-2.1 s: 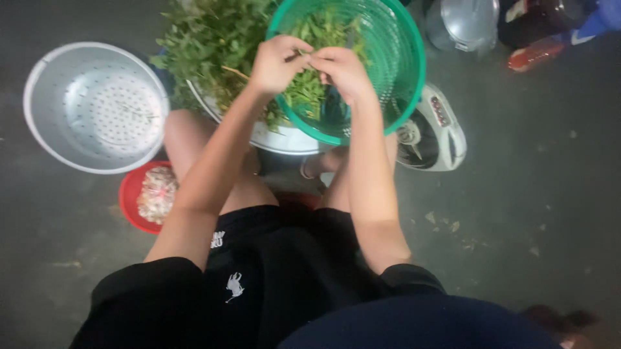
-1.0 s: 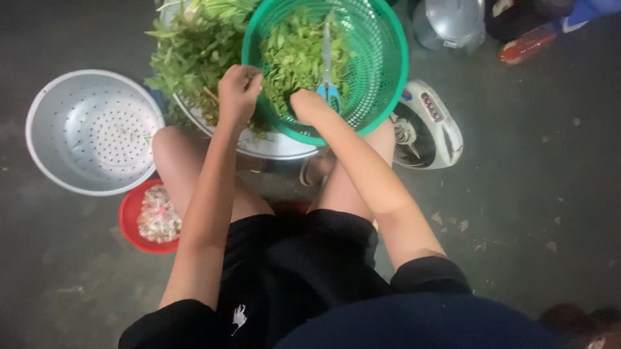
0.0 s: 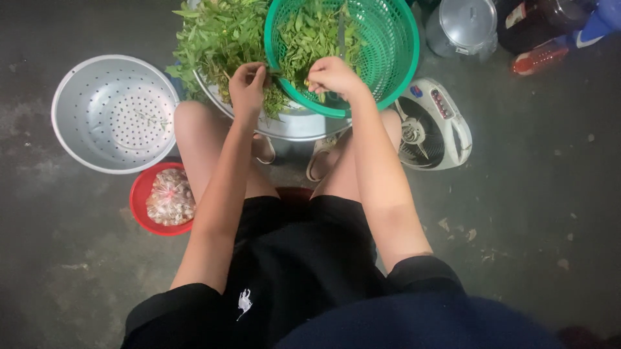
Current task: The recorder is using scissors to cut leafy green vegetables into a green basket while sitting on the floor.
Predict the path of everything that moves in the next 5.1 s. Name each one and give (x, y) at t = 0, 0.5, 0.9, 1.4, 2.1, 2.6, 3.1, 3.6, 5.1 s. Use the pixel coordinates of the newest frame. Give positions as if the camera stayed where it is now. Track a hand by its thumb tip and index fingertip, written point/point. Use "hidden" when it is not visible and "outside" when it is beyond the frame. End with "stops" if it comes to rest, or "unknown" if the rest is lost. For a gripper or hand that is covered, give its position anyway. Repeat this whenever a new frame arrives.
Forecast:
green plastic basket: (342, 42) (342, 42) (342, 42) (350, 60) (350, 63) (350, 63) (342, 60) (332, 58) (329, 41)
blue-handled scissors: (342, 52) (342, 52) (342, 52) (342, 52) (344, 70) (327, 51) (303, 54) (298, 46) (315, 30)
short vegetable stem: (266, 72) (275, 97) hidden hidden hidden hidden hidden hidden hidden
bunch of leafy greens: (228, 41) (228, 41) (228, 41) (235, 27) (233, 28) (228, 25) (230, 25) (225, 21) (219, 8)
left hand: (263, 67)/(264, 66) (272, 93)/(268, 92) (257, 73)/(236, 63) (252, 63)/(242, 49) (248, 64)/(239, 59) (240, 53)/(238, 51) (250, 59)/(246, 55) (237, 59)/(230, 53) (237, 42)/(229, 36)
right hand: (310, 77)/(310, 79) (280, 111)/(281, 104) (273, 91)/(279, 75) (274, 85)/(290, 96) (336, 106)/(342, 105) (328, 78)/(326, 83) (299, 93)/(299, 94) (292, 105)/(295, 108) (303, 80)/(317, 84)

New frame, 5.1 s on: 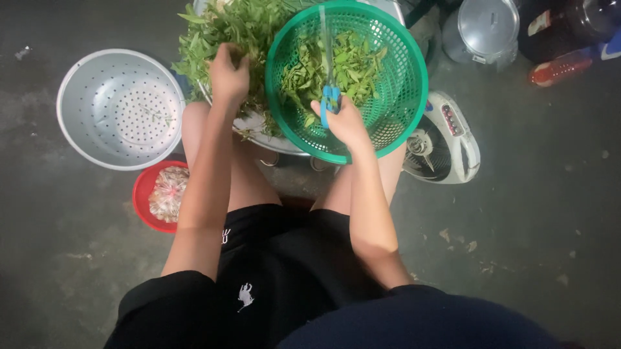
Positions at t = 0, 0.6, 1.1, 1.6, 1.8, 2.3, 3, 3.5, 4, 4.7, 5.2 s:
blue-handled scissors: (330, 81) (342, 77) (358, 73) (383, 60) (399, 62) (349, 100) (333, 113) (330, 114) (326, 113) (329, 114) (324, 118)
small leafy sprig: (243, 48) (255, 31) (321, 40) (342, 62) (341, 64) (322, 44) (307, 15) (308, 24) (318, 35) (320, 41) (308, 31)
left hand: (247, 58)/(239, 51) (252, 38)/(252, 29) (303, 43)/(306, 40) (325, 79)/(324, 76) (323, 73)/(319, 74) (315, 54)/(316, 48) (299, 21)/(309, 18) (302, 33)/(313, 22) (316, 40)/(307, 48) (316, 57)/(319, 48) (311, 51)/(310, 42)
right hand: (315, 103)/(328, 105) (326, 98)/(345, 93) (321, 85)/(328, 91) (342, 66)/(355, 67) (357, 61)/(370, 68) (338, 106)/(331, 125) (325, 123)/(320, 143) (320, 124)/(317, 144) (315, 124)/(316, 144) (320, 123)/(315, 143) (317, 129)/(317, 150)

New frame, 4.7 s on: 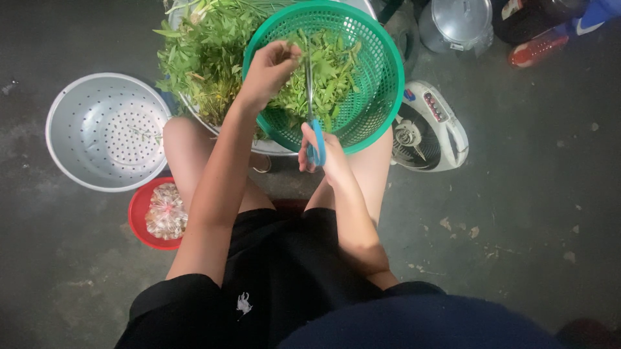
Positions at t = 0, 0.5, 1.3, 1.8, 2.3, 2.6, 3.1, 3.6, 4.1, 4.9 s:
blue-handled scissors: (312, 114) (308, 119) (310, 120) (310, 120) (309, 119) (306, 120) (306, 120) (305, 121) (308, 120) (322, 100)
small leafy sprig: (299, 47) (287, 39) (284, 32) (283, 31) (283, 34) (283, 33) (288, 40) (285, 37) (282, 40) (248, 67)
left hand: (296, 62)/(298, 54) (291, 58)/(289, 49) (293, 56)/(289, 42) (292, 56)/(283, 35) (290, 58)/(277, 37) (294, 64)/(281, 44) (289, 66)/(288, 46) (288, 70)/(282, 37) (287, 68)/(278, 30) (224, 31)/(221, 35)
right hand: (306, 125)/(304, 146) (304, 131)/(306, 152) (307, 133)/(308, 153) (308, 133)/(310, 154) (306, 131)/(309, 151) (301, 133)/(310, 155) (302, 132)/(311, 154) (301, 135)/(312, 156) (303, 130)/(311, 155) (320, 113)/(303, 129)

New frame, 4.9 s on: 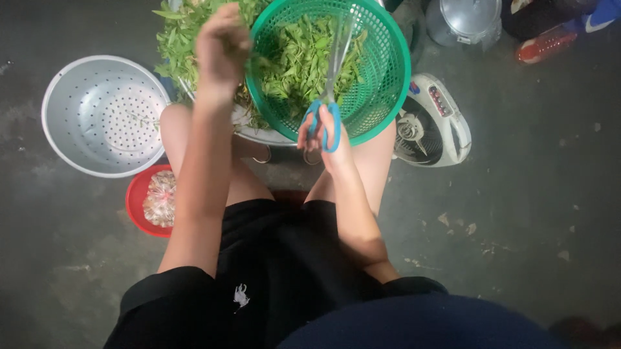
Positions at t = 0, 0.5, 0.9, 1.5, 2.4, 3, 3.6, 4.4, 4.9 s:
blue-handled scissors: (329, 94) (316, 89) (317, 86) (323, 84) (310, 77) (300, 72) stops
bunch of leafy greens: (192, 43) (192, 43) (192, 43) (220, 44) (222, 44) (223, 43) (227, 30) (224, 33) (216, 20)
left hand: (231, 18)/(228, 22) (243, 70)/(251, 61) (274, 107)/(275, 84) (241, 82)/(226, 74) (230, 76)/(221, 71) (231, 59)/(226, 62) (217, 46)/(216, 42) (209, 60)/(208, 59) (198, 27)/(191, 26)
right hand: (326, 107)/(308, 123) (308, 102)/(303, 119) (304, 102)/(302, 119) (309, 99)/(305, 114) (297, 91)/(296, 106) (290, 85)/(289, 102) stops

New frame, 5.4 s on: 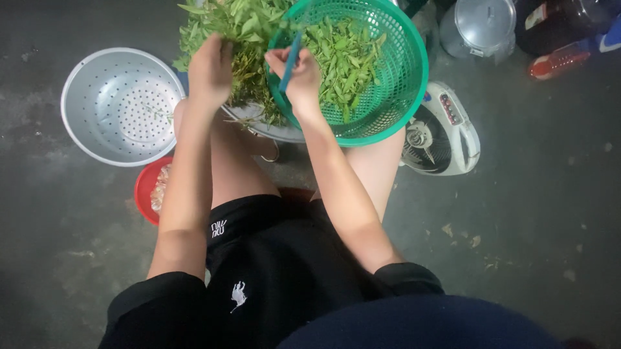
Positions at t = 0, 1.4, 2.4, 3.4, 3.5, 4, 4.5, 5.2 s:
blue-handled scissors: (298, 39) (365, 53) (326, 101) (313, 83) (314, 85) (317, 92) stops
bunch of leafy greens: (244, 21) (279, 19) hidden (296, 21) (296, 21) (299, 22) (304, 24) (310, 26)
left hand: (228, 44)/(224, 46) (281, 30)/(278, 37) unknown
right hand: (268, 55)/(282, 58) (323, 66)/(335, 66) (323, 110)/(316, 131) (305, 91)/(307, 117) (305, 93)/(307, 118) (311, 103)/(313, 127) stops

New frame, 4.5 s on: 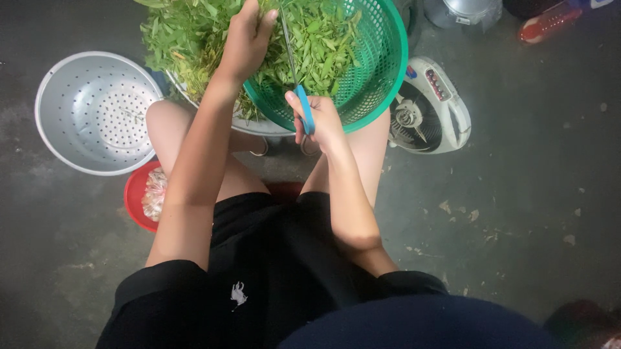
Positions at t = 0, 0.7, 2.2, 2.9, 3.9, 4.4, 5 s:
blue-handled scissors: (297, 80) (298, 81) (297, 98) (296, 101) (290, 91) (287, 86) (286, 91)
bunch of leafy greens: (278, 9) (285, 11) (278, 16) (276, 17) (270, 17) (271, 18) (246, 15)
left hand: (275, 14)/(267, 12) (280, 24)/(271, 29) (253, 28)/(253, 45) (252, 29)/(250, 46) (247, 26)/(246, 43) (249, 26)/(246, 46) (228, 9)/(223, 31)
right hand: (290, 94)/(298, 119) (291, 94)/(298, 121) (294, 114)/(305, 135) (290, 118)/(301, 139) (288, 103)/(295, 128) (284, 97)/(294, 123) (285, 102)/(290, 130)

